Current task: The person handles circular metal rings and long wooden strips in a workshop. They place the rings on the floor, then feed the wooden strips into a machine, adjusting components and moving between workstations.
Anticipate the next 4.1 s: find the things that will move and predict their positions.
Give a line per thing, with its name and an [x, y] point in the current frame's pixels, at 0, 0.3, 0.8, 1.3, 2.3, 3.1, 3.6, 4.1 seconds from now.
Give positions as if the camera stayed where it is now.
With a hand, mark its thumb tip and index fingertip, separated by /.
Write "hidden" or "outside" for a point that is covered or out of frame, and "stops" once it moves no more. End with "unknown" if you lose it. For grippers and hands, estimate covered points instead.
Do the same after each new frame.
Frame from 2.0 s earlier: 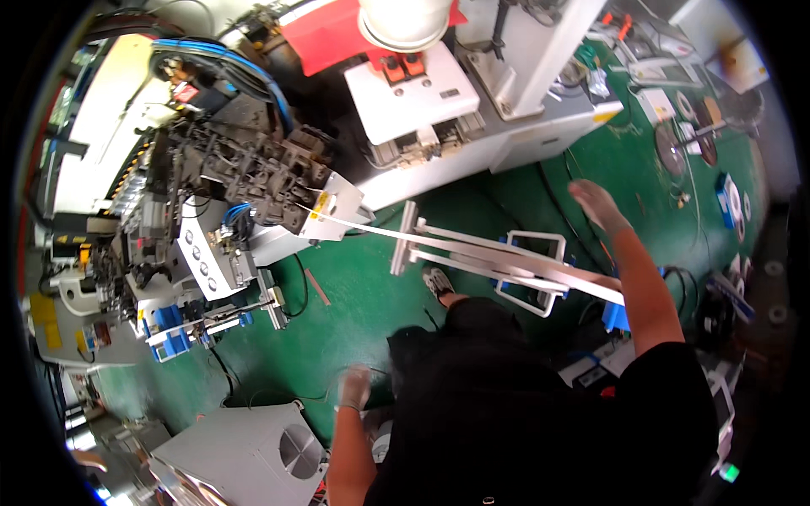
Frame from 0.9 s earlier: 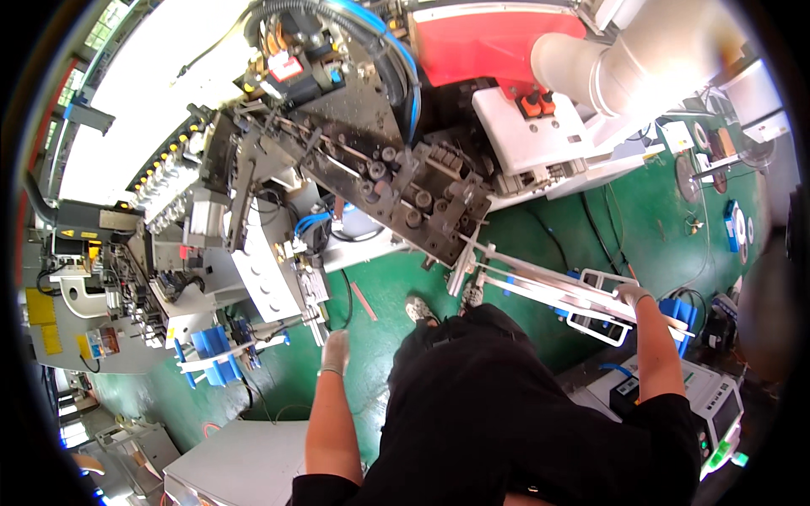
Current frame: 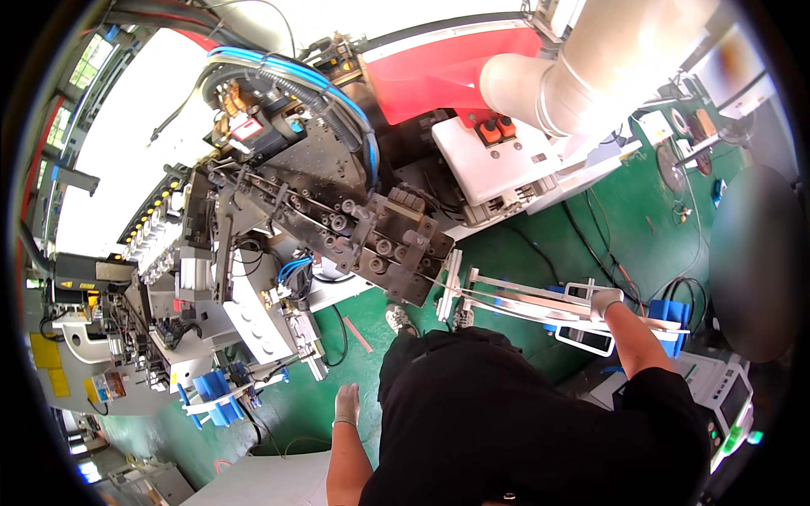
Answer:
loose wood-coloured edge banding strip: [557, 305] [575, 310] [606, 315] [598, 321] [631, 345] [509, 329] [465, 315] [405, 305]
left hand: [355, 390]/[357, 387] [354, 372]/[355, 371] [345, 387]/[345, 389] [353, 388]/[353, 386] [518, 320]/[514, 311] [485, 330]/[483, 317] [439, 323]/[438, 308] [352, 299]/[343, 274]
right hand: [595, 315]/[598, 308] [598, 307]/[598, 307] [574, 322]/[572, 305] [558, 315]/[560, 311] [675, 360]/[680, 358] [528, 342]/[524, 333] [491, 319]/[481, 312] [424, 314]/[422, 304]

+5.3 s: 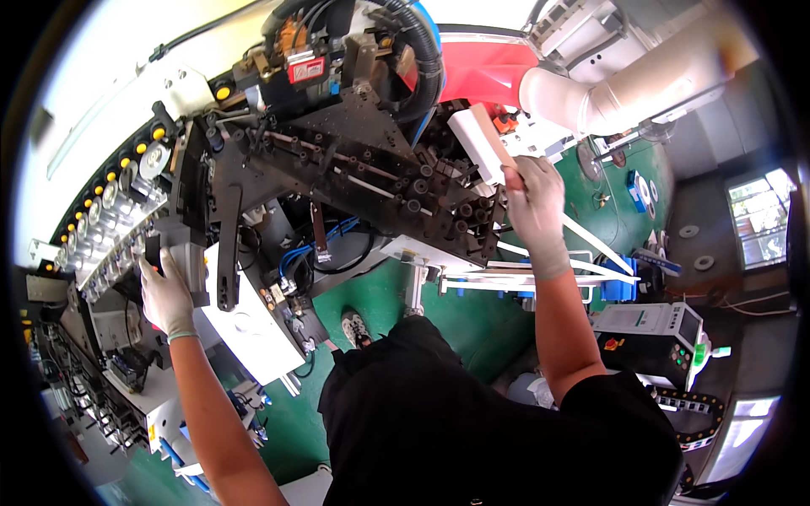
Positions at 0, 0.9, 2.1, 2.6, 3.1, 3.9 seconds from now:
loose wood-coloured edge banding strip: [499, 149] [463, 286] [457, 270] [450, 280] [458, 267] [473, 260]
left hand: [164, 250]/[141, 258] [162, 259]/[156, 256] [178, 246]/[157, 242] [169, 253]/[153, 248] [183, 251]/[163, 242] [145, 221]/[150, 225]
right hand: [507, 170]/[512, 171] [475, 297]/[478, 293] [473, 280]/[471, 278] [466, 288]/[465, 284] [471, 279]/[469, 279] [485, 275]/[486, 274]

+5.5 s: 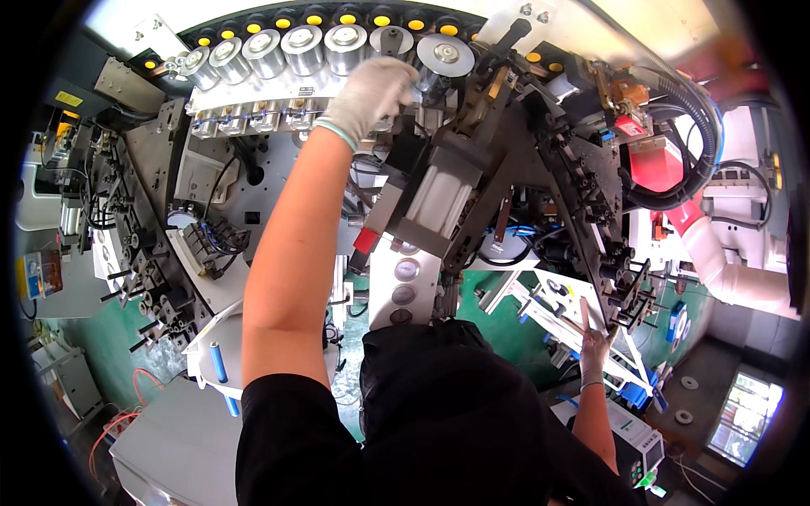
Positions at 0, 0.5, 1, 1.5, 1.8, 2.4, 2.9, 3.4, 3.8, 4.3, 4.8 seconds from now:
left hand: [403, 74]/[420, 77] [399, 63]/[412, 55] [422, 102]/[423, 91] [421, 104]/[417, 88] [417, 100]/[419, 85] [416, 98]/[408, 76] [414, 95]/[406, 76] [415, 96]/[418, 82] [441, 186]/[443, 136] [449, 177]/[445, 129] [440, 176]/[437, 128]

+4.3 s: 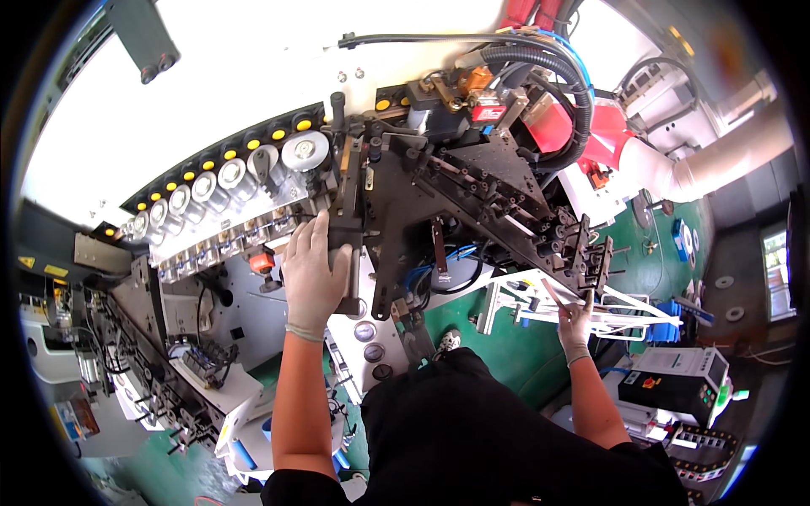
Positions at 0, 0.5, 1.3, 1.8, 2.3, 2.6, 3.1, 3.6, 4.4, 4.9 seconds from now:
loose wood-coloured edge banding strip: [557, 299] [554, 300] [598, 328] [557, 306] stops
left hand: [343, 248]/[323, 213] [337, 250]/[318, 214] [385, 355]/[390, 339] [329, 271]/[326, 249] [337, 262]/[330, 239] [339, 261]/[333, 238] stops

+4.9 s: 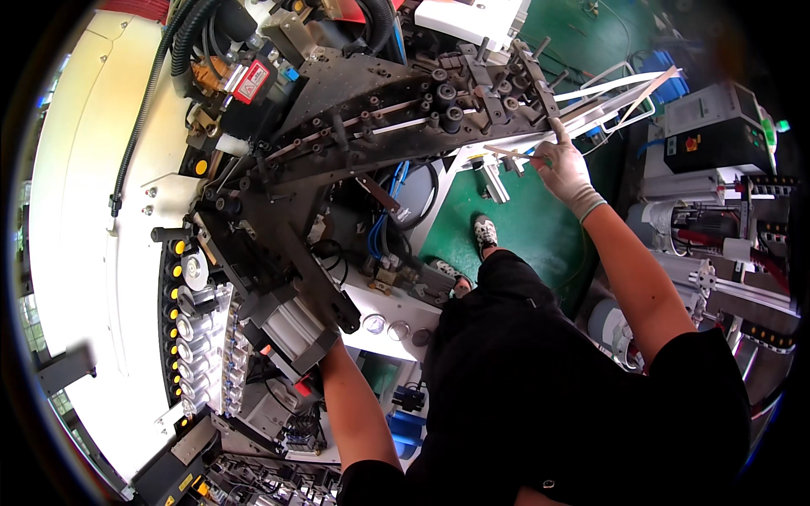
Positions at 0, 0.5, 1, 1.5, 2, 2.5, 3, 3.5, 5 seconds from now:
loose wood-coloured edge banding strip: [524, 157] [523, 156] [530, 154] [536, 151] [608, 116] [605, 72] [595, 72] [594, 69] [619, 56]
coiled wood-coloured edge banding strip: [601, 111] [601, 111] [601, 111] [601, 111] [601, 111] [601, 111] [601, 111] [601, 111] [646, 96]
left hand: [315, 281]/[294, 271] [314, 279]/[293, 270] [313, 275]/[292, 267] [379, 305]/[348, 299] [462, 181]/[460, 169] [481, 183]/[466, 181] [478, 174]/[462, 177] [476, 173]/[459, 177] [622, 64]/[618, 64]
right hand: [535, 163]/[537, 158] [538, 163]/[537, 157] [542, 161]/[540, 157] [545, 155]/[543, 150] [580, 148]/[576, 142] [568, 87]/[564, 83] [546, 94]/[538, 89] [545, 94]/[542, 90] [660, 92]/[659, 89]

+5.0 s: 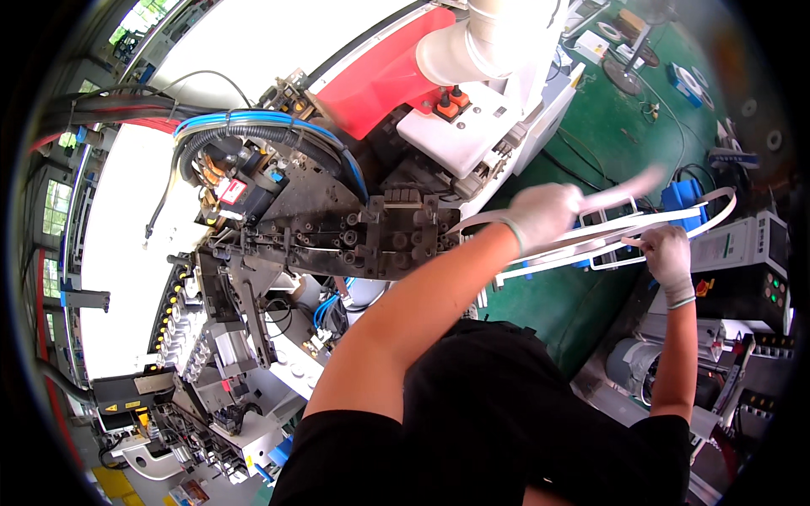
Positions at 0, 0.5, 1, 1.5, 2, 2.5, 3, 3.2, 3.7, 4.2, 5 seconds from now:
loose wood-coloured edge banding strip: [576, 206] [575, 297] [604, 331] [593, 302] [675, 327] [485, 343] [390, 360] [387, 345] [420, 342] [433, 353] [440, 333]
coiled wood-coloured edge banding strip: [635, 242] [543, 206] [487, 233] [460, 241] [462, 241] [448, 243] [537, 236] [521, 234] [492, 235] [497, 229] [410, 255]
left hand: [574, 218]/[573, 215] [656, 364]/[655, 348] [675, 372]/[672, 370] [561, 302]/[570, 293] [619, 339]/[623, 331] [381, 392]/[386, 376] [333, 403]/[338, 404] [372, 365]/[377, 364] [399, 295]/[413, 301] [423, 310]/[430, 310] [420, 293]/[433, 295]
right hand: [644, 244]/[644, 241] [552, 216]/[554, 211] [495, 235]/[494, 234] [475, 244]/[475, 243] [487, 244]/[477, 242] [462, 251]/[473, 243] [556, 232]/[558, 232] [531, 232]/[532, 233] [491, 233]/[491, 231] [486, 229]/[480, 212] [382, 256]/[405, 239]

